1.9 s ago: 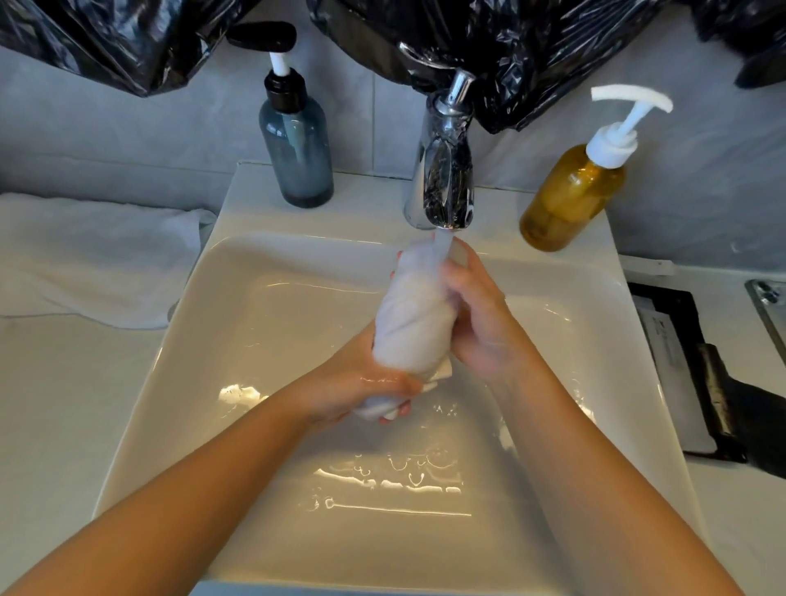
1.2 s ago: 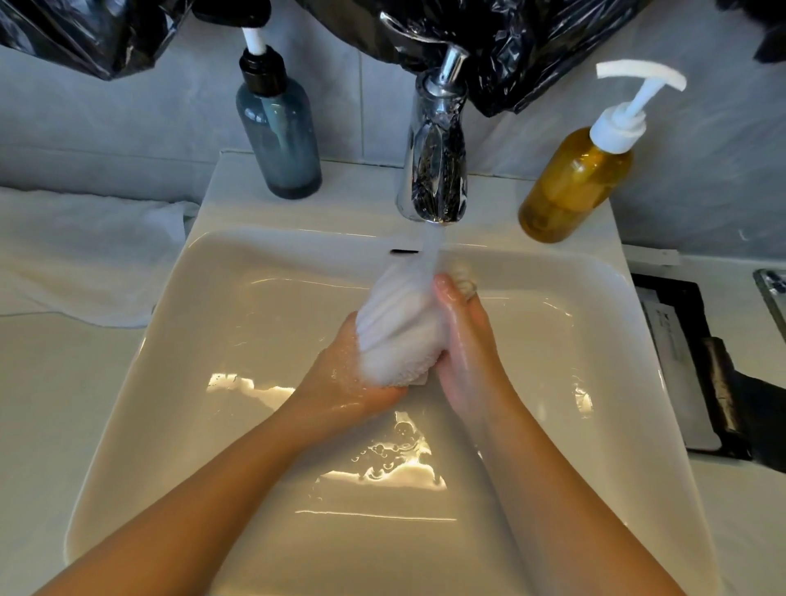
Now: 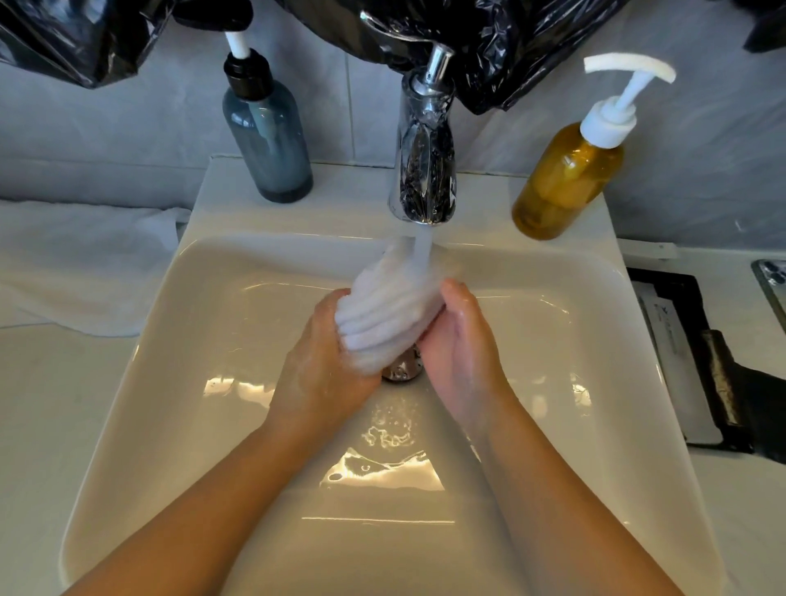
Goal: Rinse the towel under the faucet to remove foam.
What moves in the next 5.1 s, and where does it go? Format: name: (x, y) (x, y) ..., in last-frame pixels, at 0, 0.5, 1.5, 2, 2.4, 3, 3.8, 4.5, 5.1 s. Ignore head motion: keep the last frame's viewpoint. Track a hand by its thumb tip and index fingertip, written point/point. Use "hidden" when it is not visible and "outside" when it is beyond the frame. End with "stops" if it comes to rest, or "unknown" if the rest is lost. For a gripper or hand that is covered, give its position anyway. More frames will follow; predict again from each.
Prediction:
wet white towel: (391, 307) (407, 311) (398, 310) (428, 297) (453, 296) (381, 306) (403, 303) (391, 300) (408, 298)
left hand: (388, 357)/(360, 300) (405, 382)/(368, 270) (384, 356)/(360, 288) (403, 322)/(374, 273) (399, 266)/(406, 269) (290, 282)/(337, 292) (349, 278)/(360, 292) (338, 263)/(336, 272) (376, 281)/(397, 287)
right hand: (429, 264)/(414, 263) (442, 272)/(416, 266) (421, 278)/(409, 273) (514, 265)/(465, 254) (527, 257)/(477, 257) (425, 297)/(426, 257) (427, 289)/(449, 246) (442, 254)/(437, 244) (417, 274)/(415, 248)

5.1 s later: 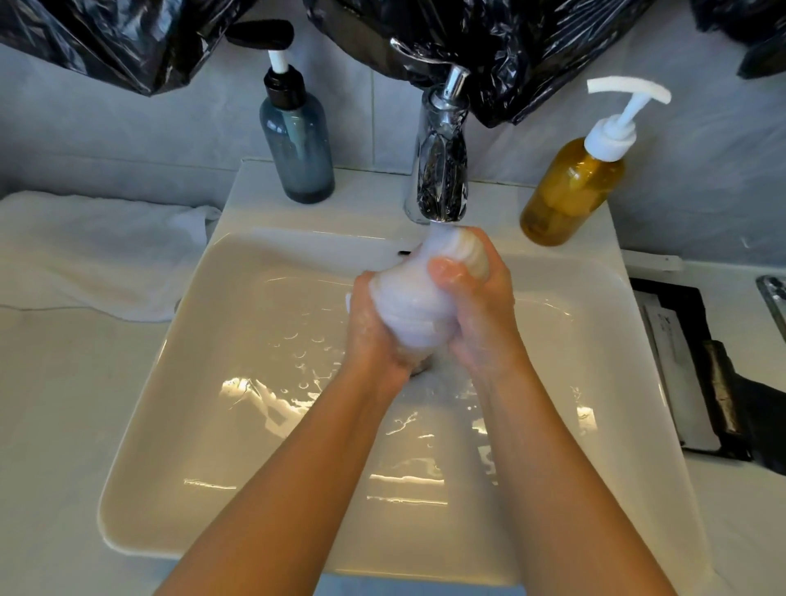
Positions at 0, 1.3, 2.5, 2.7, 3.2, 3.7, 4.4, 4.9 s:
wet white towel: (420, 292) (410, 307) (423, 305) (441, 304) (454, 300) (435, 310) (370, 321) (397, 338)
left hand: (391, 276)/(409, 284) (348, 285)/(363, 301) (366, 283)/(387, 286) (376, 283)/(406, 291) (379, 285)/(429, 290) (359, 292)/(405, 289) (320, 306)/(340, 305) (348, 323)/(386, 332)
right hand: (430, 268)/(428, 246) (470, 262)/(444, 255) (490, 258)/(447, 254) (519, 269)/(464, 255) (534, 275)/(483, 260) (514, 270)/(464, 253) (446, 272)/(393, 275) (448, 272)/(408, 280)

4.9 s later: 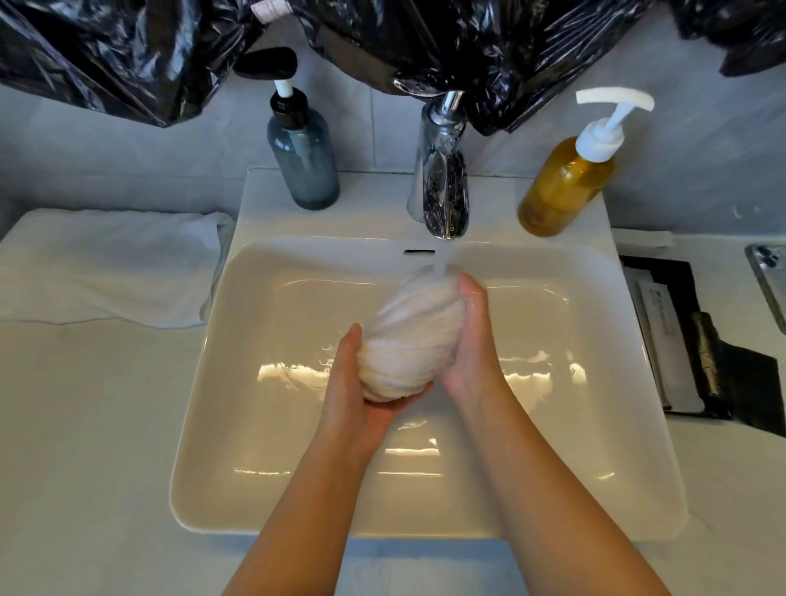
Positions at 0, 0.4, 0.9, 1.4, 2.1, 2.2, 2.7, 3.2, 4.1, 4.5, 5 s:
wet white towel: (410, 334) (422, 312) (414, 320) (429, 326) (419, 307) (420, 304) (424, 303) (426, 316) (420, 319) (439, 317) (439, 320)
left hand: (365, 325)/(399, 329) (385, 299)/(408, 306) (384, 290)/(383, 275) (415, 308)/(436, 319) (387, 276)/(397, 284) (387, 276)/(395, 289) (391, 286)/(420, 298) (410, 310)/(403, 297) (398, 280)/(412, 279) (405, 287)/(440, 305) (435, 311)/(435, 287)
right hand: (453, 273)/(416, 280) (459, 256)/(420, 261) (448, 270)/(413, 279) (434, 271)/(418, 270) (433, 271)/(439, 255) (433, 269)/(437, 252) (454, 253)/(432, 243) (472, 259)/(405, 276) (431, 280)/(416, 271) (457, 280)/(454, 260) (441, 277)/(431, 283)

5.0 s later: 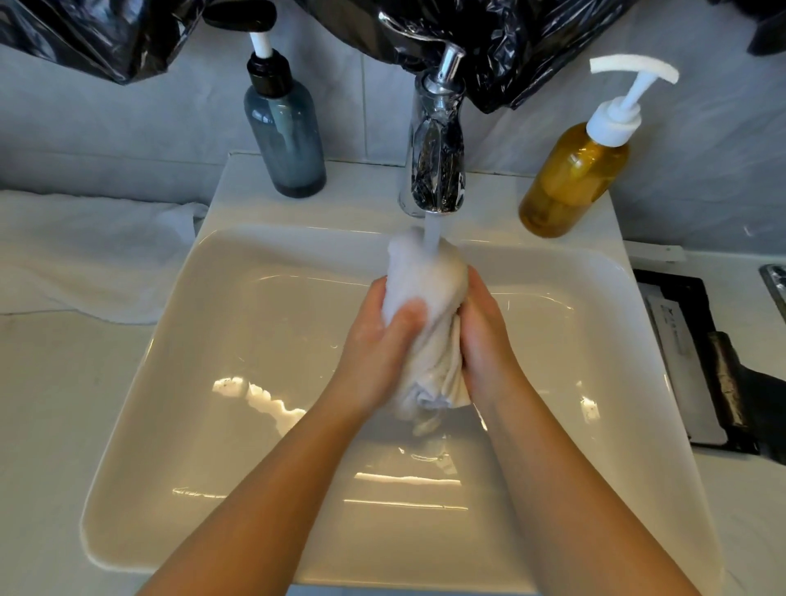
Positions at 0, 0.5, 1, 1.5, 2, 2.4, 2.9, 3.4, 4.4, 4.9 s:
wet white towel: (427, 320) (409, 315) (420, 323) (449, 339) (437, 332) (440, 318) (440, 330) (424, 323) (416, 337) (418, 337)
left hand: (421, 305)/(424, 283) (376, 267)/(428, 281) (390, 237)/(389, 243) (424, 229)/(448, 248) (438, 245)/(411, 238) (409, 228)/(425, 234) (442, 241)/(443, 241) (411, 213)/(389, 226) (375, 271)/(416, 287) (380, 274)/(411, 281)
right hand: (432, 272)/(421, 280) (405, 303)/(424, 260) (429, 291)/(394, 301) (501, 340)/(423, 338) (396, 351)/(413, 322) (441, 362)/(429, 324) (423, 372)/(418, 359) (400, 344)/(407, 341) (442, 293)/(428, 283) (451, 305)/(433, 276)

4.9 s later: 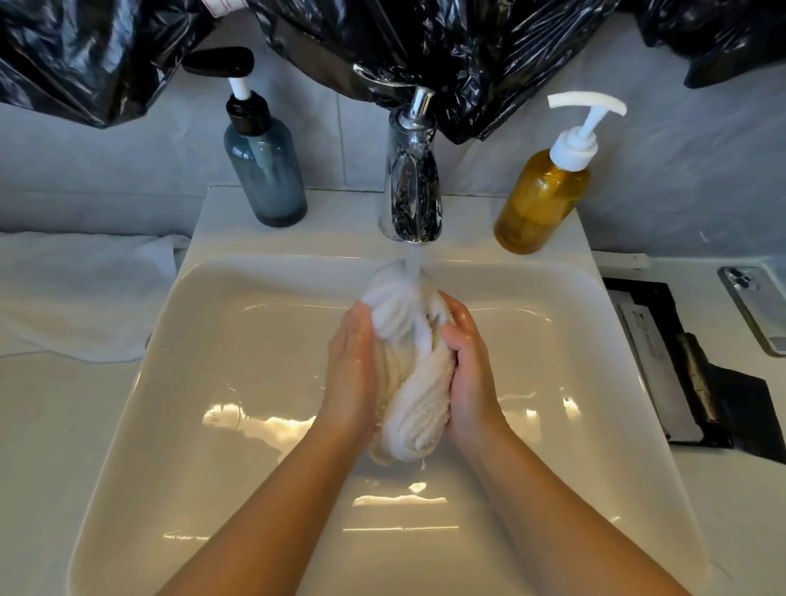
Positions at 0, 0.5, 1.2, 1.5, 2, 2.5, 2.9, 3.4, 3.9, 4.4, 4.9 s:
wet white towel: (407, 359) (385, 339) (414, 313) (395, 325) (379, 321) (434, 305) (390, 320) (400, 322) (399, 325) (407, 325) (398, 325)
left hand: (366, 300)/(396, 303) (349, 310)/(382, 301) (400, 311)/(398, 309) (390, 340)/(366, 298) (377, 325)/(349, 290) (383, 293)/(408, 296) (354, 304)/(335, 284) (354, 292)/(377, 293) (378, 297)/(354, 281) (377, 286)/(384, 296) (363, 294)/(349, 290)
right hand: (437, 326)/(417, 298) (409, 316)/(395, 290) (437, 292)/(431, 281) (458, 265)/(405, 272) (441, 266)/(394, 272) (504, 264)/(457, 264) (458, 273)/(418, 282) (410, 300)/(426, 275) (454, 279)/(416, 293) (425, 280)/(431, 280) (463, 272)/(399, 295)

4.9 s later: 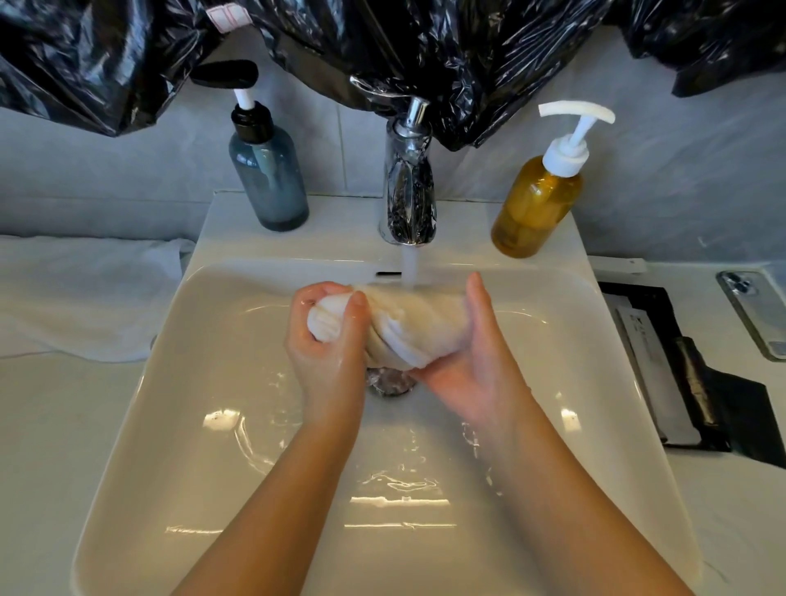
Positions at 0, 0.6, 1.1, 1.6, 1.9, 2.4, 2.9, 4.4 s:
wet white towel: (395, 326) (390, 332) (395, 330) (386, 332) (372, 318) (389, 303) (439, 313) (394, 334)
left hand: (360, 294)/(347, 291) (354, 322)/(372, 319) (346, 292)/(372, 309) (322, 289)/(357, 308) (313, 292)/(357, 286) (314, 291)/(352, 289) (357, 305)/(398, 303) (311, 318)/(350, 304)
right hand: (458, 274)/(397, 297) (394, 310)/(391, 292) (414, 287)/(408, 284) (442, 277)/(417, 284) (436, 263)/(419, 273) (462, 265)/(433, 262) (522, 288)/(484, 264) (485, 282)/(432, 281)

